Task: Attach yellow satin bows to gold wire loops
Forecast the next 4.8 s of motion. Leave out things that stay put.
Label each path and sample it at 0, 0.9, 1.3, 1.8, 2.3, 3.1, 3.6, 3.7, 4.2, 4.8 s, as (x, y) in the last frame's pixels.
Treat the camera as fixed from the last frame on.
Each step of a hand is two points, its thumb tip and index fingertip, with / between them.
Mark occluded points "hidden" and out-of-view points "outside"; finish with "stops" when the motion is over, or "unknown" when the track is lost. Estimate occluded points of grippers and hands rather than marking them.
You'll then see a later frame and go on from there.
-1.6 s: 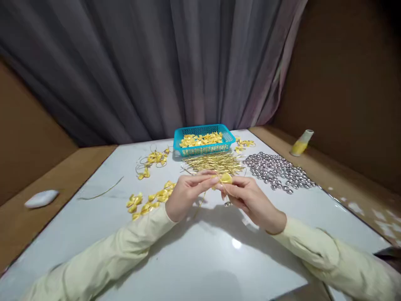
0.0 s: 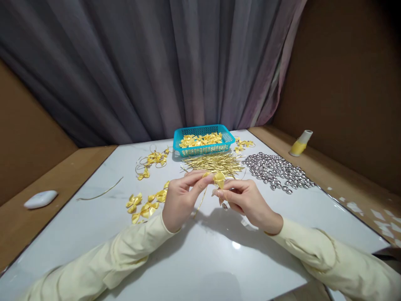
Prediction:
yellow satin bow: (219, 179) (215, 172) (217, 173) (220, 178) (216, 176) (214, 171) stops
left hand: (212, 179)/(216, 179) (208, 174)/(212, 171) (209, 175)/(214, 172) (213, 180)/(218, 180) (210, 178)/(214, 176) (207, 173)/(212, 172) (208, 172)/(211, 171) stops
right hand: (216, 193)/(221, 202) (218, 190)/(210, 187) (219, 187)/(207, 183) (217, 187)/(214, 195) (215, 190)/(218, 198) (219, 183)/(216, 186) (220, 183)/(220, 189) (221, 183)/(220, 187) (219, 186)/(225, 194) (219, 187)/(228, 196)

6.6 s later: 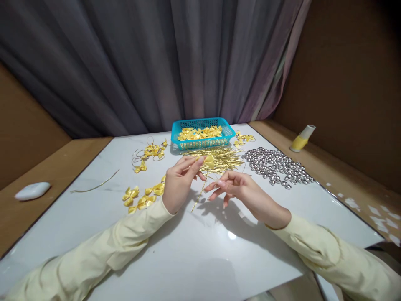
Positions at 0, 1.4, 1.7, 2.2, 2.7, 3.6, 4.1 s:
small silver bell: hidden (198, 189) (205, 190) (204, 186) (207, 187) hidden hidden

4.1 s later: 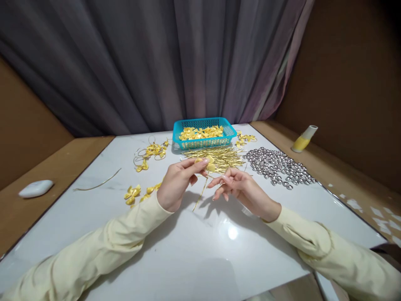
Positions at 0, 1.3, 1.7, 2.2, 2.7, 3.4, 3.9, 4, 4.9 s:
small silver bell: hidden (215, 188) (210, 183) (197, 177) (201, 177) (205, 168) (205, 171) (207, 173) (207, 182)
left hand: (209, 162)/(210, 167) (208, 163)/(211, 163) (206, 161)/(209, 161) (206, 160)/(208, 160) (206, 161)/(208, 162) (206, 160)/(209, 158) (207, 163)/(210, 165) (209, 165)/(212, 167) (212, 164)/(214, 167)
right hand: (223, 176)/(229, 184) (222, 178)/(222, 178) (224, 173)/(223, 176) (226, 172)/(227, 174) (231, 168)/(232, 169) (240, 160)/(242, 160) (234, 167)/(234, 161) (219, 185)/(223, 171) (216, 189)/(217, 180)

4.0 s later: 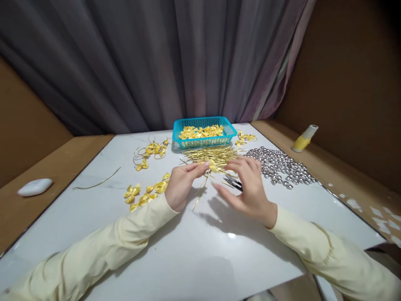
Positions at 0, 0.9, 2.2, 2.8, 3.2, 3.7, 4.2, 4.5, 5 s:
small silver bell: (207, 172) (207, 181) hidden hidden hidden (210, 179) (205, 176) (202, 174) (201, 174)
left hand: (210, 164)/(212, 166) (212, 164)/(214, 166) (208, 159)/(214, 158) (211, 160)/(219, 163) (216, 168)/(223, 174) (213, 165)/(217, 169) (212, 164)/(214, 166) (210, 159)/(212, 161) (214, 163)/(225, 166)
right hand: (219, 184)/(223, 170) (216, 187)/(217, 179) (220, 175)/(216, 184) (210, 180)/(208, 182) (212, 178)/(221, 192) (213, 184)/(211, 181) (221, 179)/(228, 187) (226, 174)/(234, 182) (214, 183)/(207, 180)

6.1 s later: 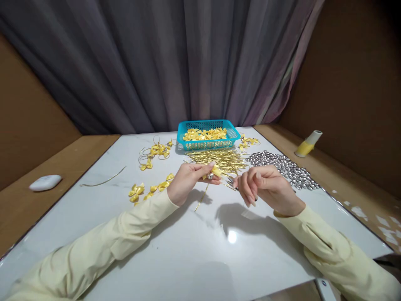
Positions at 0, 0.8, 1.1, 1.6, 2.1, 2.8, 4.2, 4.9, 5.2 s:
yellow satin bow: (214, 171) (214, 170) (215, 174) (209, 168) (217, 184) (221, 178) (224, 182) (222, 178) (220, 176)
small silver bell: (210, 176) (209, 174) (211, 177) (204, 169) (218, 187) hidden hidden (220, 183) (220, 179)
left hand: (216, 164)/(222, 176) (215, 162)/(217, 175) (217, 166)/(220, 177) (210, 161)/(211, 172) (225, 180)/(228, 188) (224, 173)/(223, 183) (227, 179)/(221, 186) (222, 176)/(211, 192) (218, 172)/(209, 190)
right hand: (252, 177)/(258, 196) (259, 177)/(268, 196) (255, 173)/(267, 194) (247, 176)/(259, 194) (221, 183)/(229, 191) (222, 184)/(229, 183) (224, 188)/(227, 192) (230, 186)/(228, 191) (231, 185)/(233, 196)

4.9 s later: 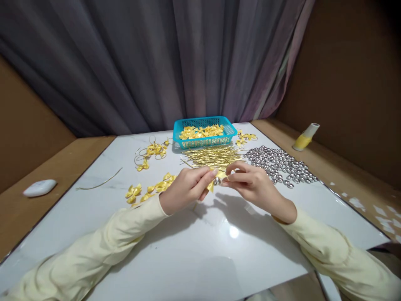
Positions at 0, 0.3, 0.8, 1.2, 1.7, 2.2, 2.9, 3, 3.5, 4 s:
yellow satin bow: (217, 176) (215, 174) (218, 180) (220, 186) (221, 186) (221, 178) (216, 174) (216, 174) (217, 178) (217, 182)
left hand: (217, 174)/(206, 191) (213, 170)/(204, 189) (214, 177)/(208, 198) (217, 184)/(212, 196) (221, 183)/(211, 201) (219, 179)/(211, 194) (215, 171)/(204, 186) (214, 171)/(204, 185) (216, 176)/(206, 191) (215, 183)/(208, 196)
right hand: (226, 184)/(224, 188) (227, 182)/(229, 194) (222, 189)/(229, 197) (221, 191)/(226, 201) (223, 190)/(225, 199) (221, 183)/(226, 194) (223, 184)/(226, 176) (224, 182)/(223, 175) (221, 182)/(225, 194) (220, 186)/(224, 197)

